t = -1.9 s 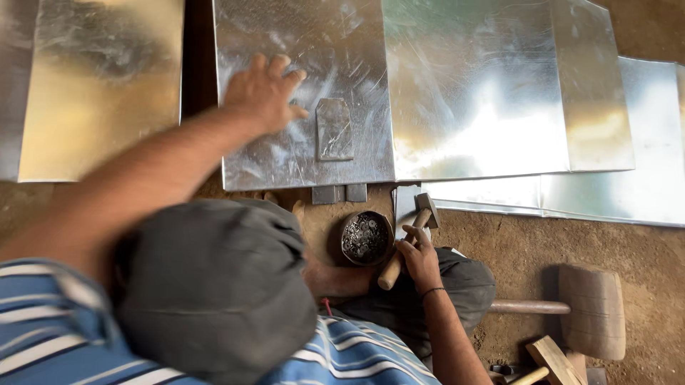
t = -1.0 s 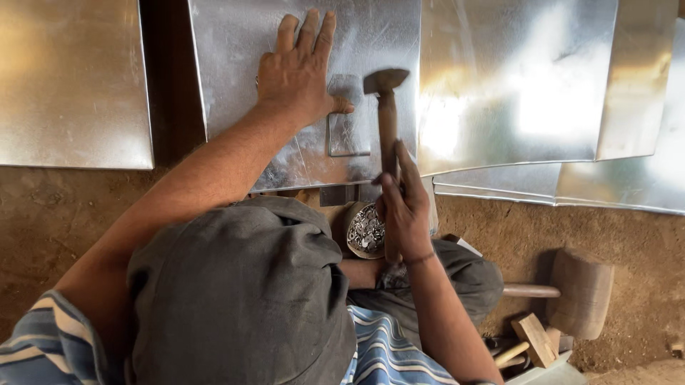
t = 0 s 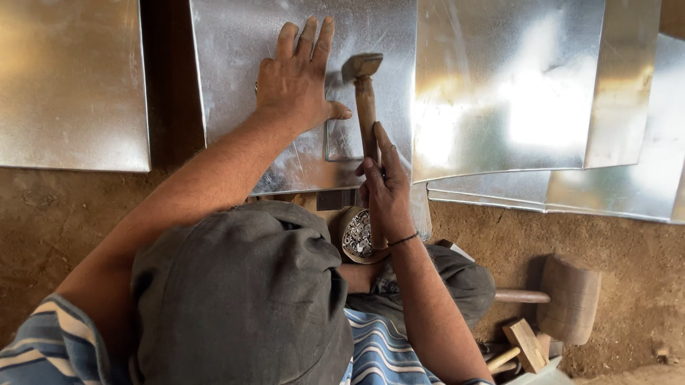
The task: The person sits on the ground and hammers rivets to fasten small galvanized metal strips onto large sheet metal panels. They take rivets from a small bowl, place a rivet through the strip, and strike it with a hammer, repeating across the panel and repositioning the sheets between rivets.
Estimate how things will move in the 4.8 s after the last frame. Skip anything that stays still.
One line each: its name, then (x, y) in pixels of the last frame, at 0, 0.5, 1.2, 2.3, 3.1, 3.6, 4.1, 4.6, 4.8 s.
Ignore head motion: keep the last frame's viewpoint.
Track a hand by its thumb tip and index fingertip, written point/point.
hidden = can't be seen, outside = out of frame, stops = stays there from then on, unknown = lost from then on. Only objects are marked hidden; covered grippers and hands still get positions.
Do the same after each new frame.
small hammer with wooden handle: (368, 130) (411, 196) (395, 247) (395, 247) (395, 247) (388, 240) (575, 283) (538, 241) (609, 339)
large creased sheet metal panel: (412, 93) (416, 83) (413, 83) (249, 90) (245, 87) (271, 93) (249, 78) (229, 70) (237, 75)
left hand: (347, 122)/(324, 22) (344, 69)/outside (226, 90)/(191, 72) (268, 197)/(252, 163) (273, 190)/(288, 162) (264, 180)/(277, 155) (267, 149)/(288, 133) (308, 148)/(322, 134) (312, 146)/(325, 135)
right hand: (368, 161)/(380, 125) (412, 220)/(417, 190) (431, 229)/(434, 219) (486, 134)/(510, 125) (435, 138)/(436, 156) (392, 214)/(415, 207) (564, 283)/(589, 283) (475, 211)/(460, 223) (520, 257)/(502, 260)

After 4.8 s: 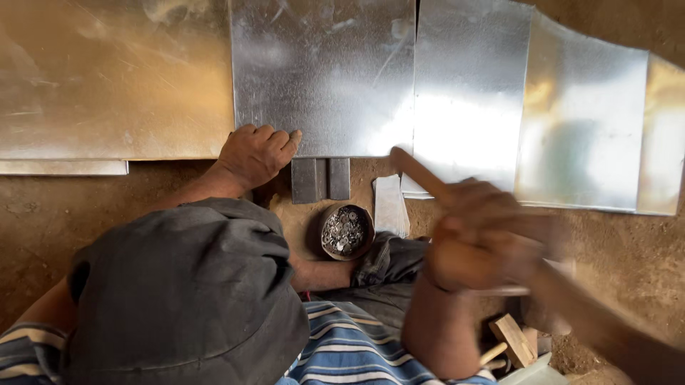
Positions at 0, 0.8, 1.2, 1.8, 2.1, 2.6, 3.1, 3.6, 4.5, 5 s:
small hammer with wooden handle: (535, 273) (325, 252) stops
large creased sheet metal panel: (209, 79) (239, 88) (239, 81) (238, 73) (241, 76) (225, 91) (191, 80) (179, 83) (186, 91) (203, 97)
small galvanized metal strip: (390, 205) (390, 205) (391, 195) (392, 195) (446, 191) (370, 203) (318, 188) (316, 174) stops
left hand: (283, 145)/(296, 135) (279, 146)/(293, 134) (278, 144)/(291, 135) (279, 143)/(292, 134) (281, 145)/(292, 137) (281, 167)/(296, 155) stops
right hand: (465, 218)/(452, 226) (338, 270)/(337, 258) (376, 204)/(401, 197) (381, 205)/(406, 194) (424, 191)/(434, 189) (390, 202)/(354, 193) (332, 203)/(337, 186) (331, 192)/(335, 175) stops

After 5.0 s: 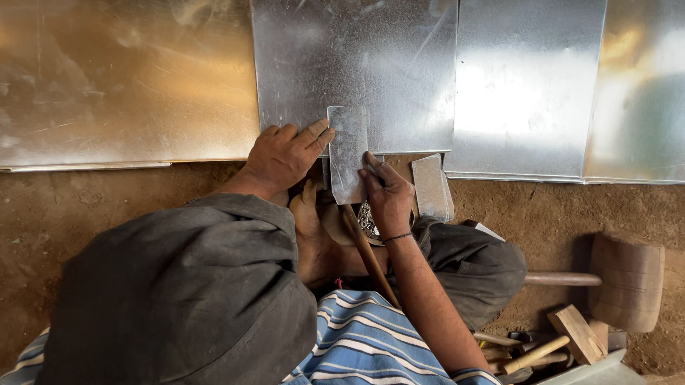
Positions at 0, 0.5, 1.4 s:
large creased sheet metal panel: (227, 79) (232, 82) (261, 93)
right hand: (361, 172)/(368, 155) (359, 165)/(366, 148) (376, 201)/(374, 201)

